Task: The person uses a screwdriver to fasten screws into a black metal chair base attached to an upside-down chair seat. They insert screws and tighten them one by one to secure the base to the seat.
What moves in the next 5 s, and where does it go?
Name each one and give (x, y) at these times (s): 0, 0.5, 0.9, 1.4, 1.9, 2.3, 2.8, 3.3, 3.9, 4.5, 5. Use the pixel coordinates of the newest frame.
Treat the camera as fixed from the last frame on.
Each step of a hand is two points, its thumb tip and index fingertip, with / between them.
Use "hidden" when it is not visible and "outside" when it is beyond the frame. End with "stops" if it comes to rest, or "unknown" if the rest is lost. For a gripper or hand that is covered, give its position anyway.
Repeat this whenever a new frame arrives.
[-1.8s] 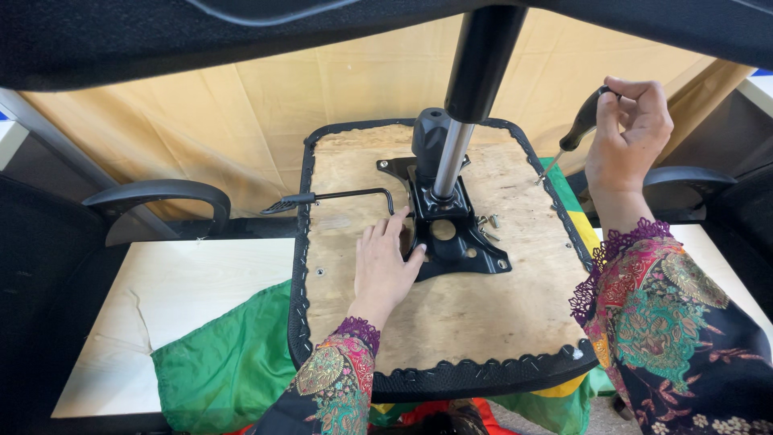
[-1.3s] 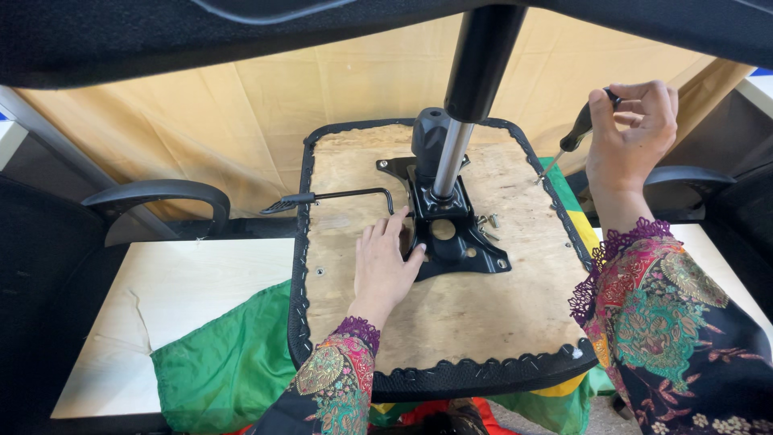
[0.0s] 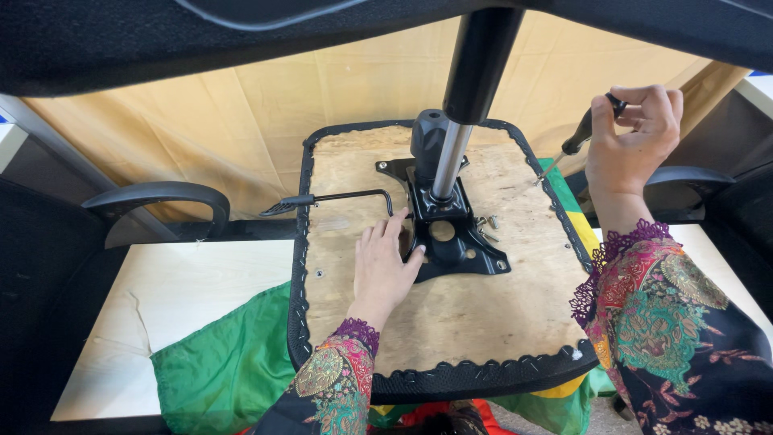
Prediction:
right hand: (603, 103)/(611, 102) (599, 103)/(598, 98) (585, 102)/(608, 100) (599, 98)/(609, 95) (585, 103)/(601, 97) (598, 99)/(596, 88) (586, 105)/(608, 101) (598, 94)/(601, 94) (612, 95)/(616, 94) (605, 102)/(611, 104) (593, 103)/(605, 97)

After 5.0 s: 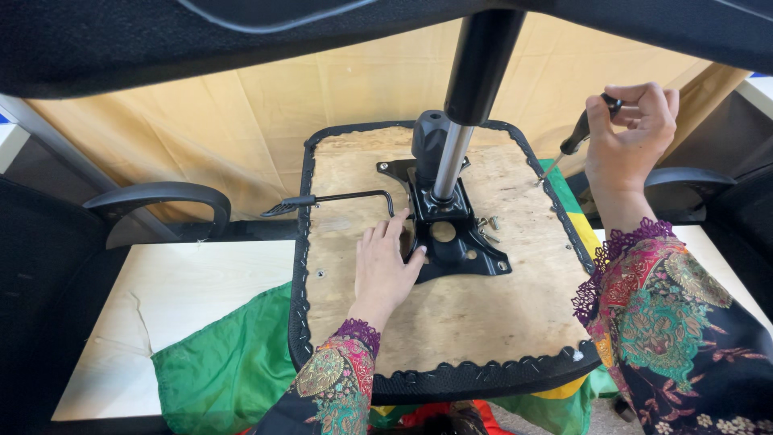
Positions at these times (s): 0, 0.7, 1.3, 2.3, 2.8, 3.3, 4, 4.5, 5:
right hand: (595, 103)/(607, 97) (593, 97)/(599, 97) (604, 102)/(607, 103) (605, 103)/(596, 85) (592, 106)/(606, 104) (594, 102)/(596, 96) (606, 99)/(611, 98) (595, 102)/(610, 102) (598, 100)/(604, 99)

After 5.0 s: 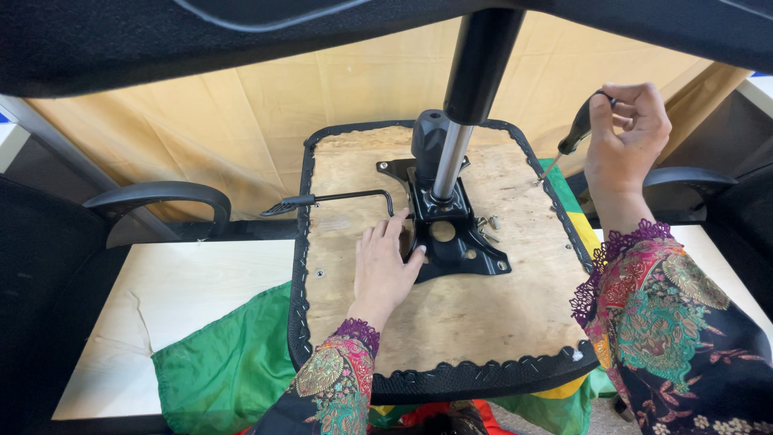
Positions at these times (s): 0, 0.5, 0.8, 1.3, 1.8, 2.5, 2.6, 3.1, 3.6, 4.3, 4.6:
right hand: (599, 99)/(605, 98) (604, 99)/(605, 101) (601, 99)/(612, 104) (600, 100)/(600, 98) (594, 102)/(603, 100) (585, 105)/(597, 107) (588, 96)/(596, 99) (577, 102)/(581, 92) (574, 105)/(595, 98) (596, 105)/(617, 98) (609, 104)/(620, 86)

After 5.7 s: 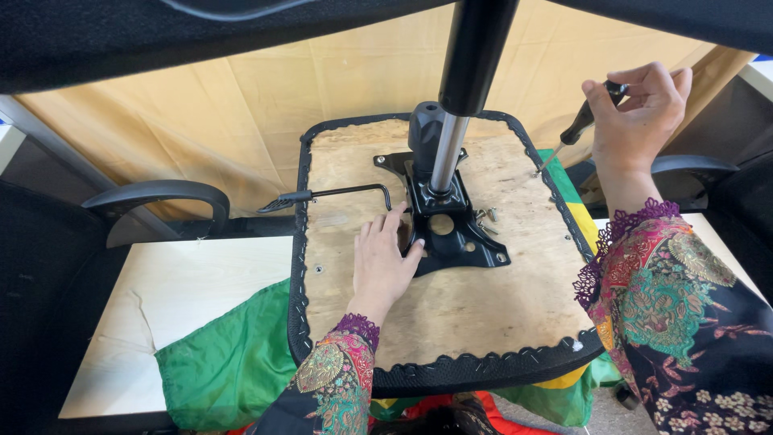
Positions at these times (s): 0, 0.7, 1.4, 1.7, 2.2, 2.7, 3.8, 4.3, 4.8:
right hand: (591, 86)/(612, 82) (599, 87)/(621, 84) (582, 91)/(602, 91) (601, 89)/(612, 83) (596, 91)/(605, 80) (593, 94)/(612, 89) (589, 94)/(611, 88) (593, 88)/(606, 88) (607, 87)/(610, 79)

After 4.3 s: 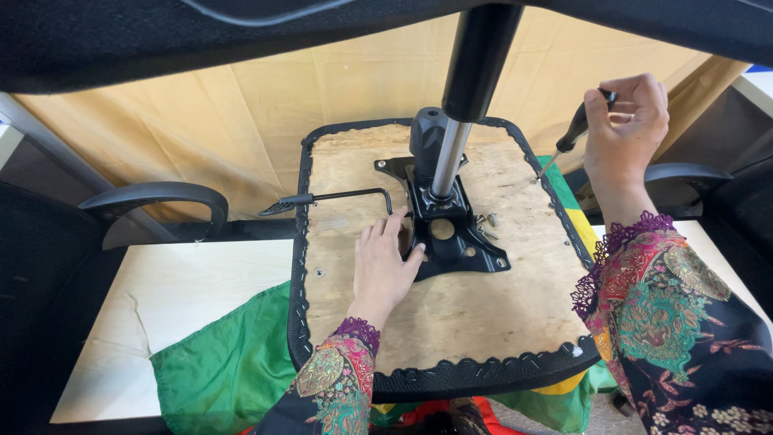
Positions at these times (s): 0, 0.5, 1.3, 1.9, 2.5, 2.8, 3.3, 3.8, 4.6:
right hand: (592, 95)/(605, 95) (606, 94)/(608, 86) (586, 99)/(605, 95) (587, 100)/(598, 94) (574, 98)/(593, 93) (583, 97)/(586, 92) (590, 95)/(603, 93) (587, 91)/(603, 90) (595, 92)/(615, 94)

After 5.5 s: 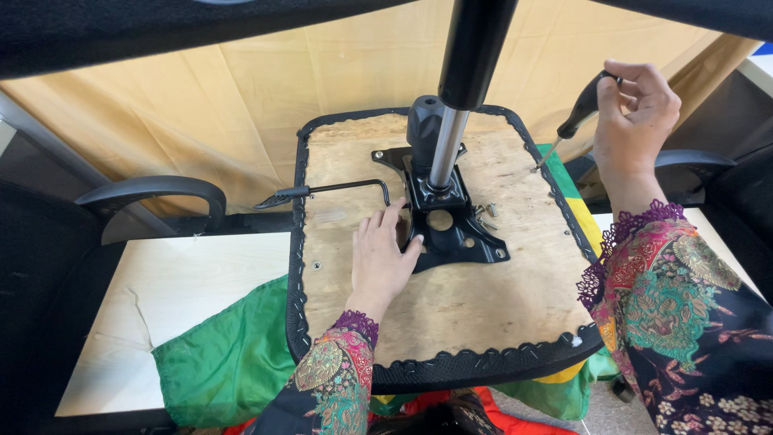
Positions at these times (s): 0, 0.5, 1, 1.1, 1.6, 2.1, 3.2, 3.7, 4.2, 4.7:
right hand: (603, 80)/(605, 72) (597, 87)/(605, 76) (584, 87)/(599, 83) (591, 88)/(599, 81) (593, 90)/(612, 81) (592, 89)/(615, 85) (594, 81)/(609, 76) (612, 76)/(619, 72) (600, 82)/(616, 73) (587, 92)/(614, 84)

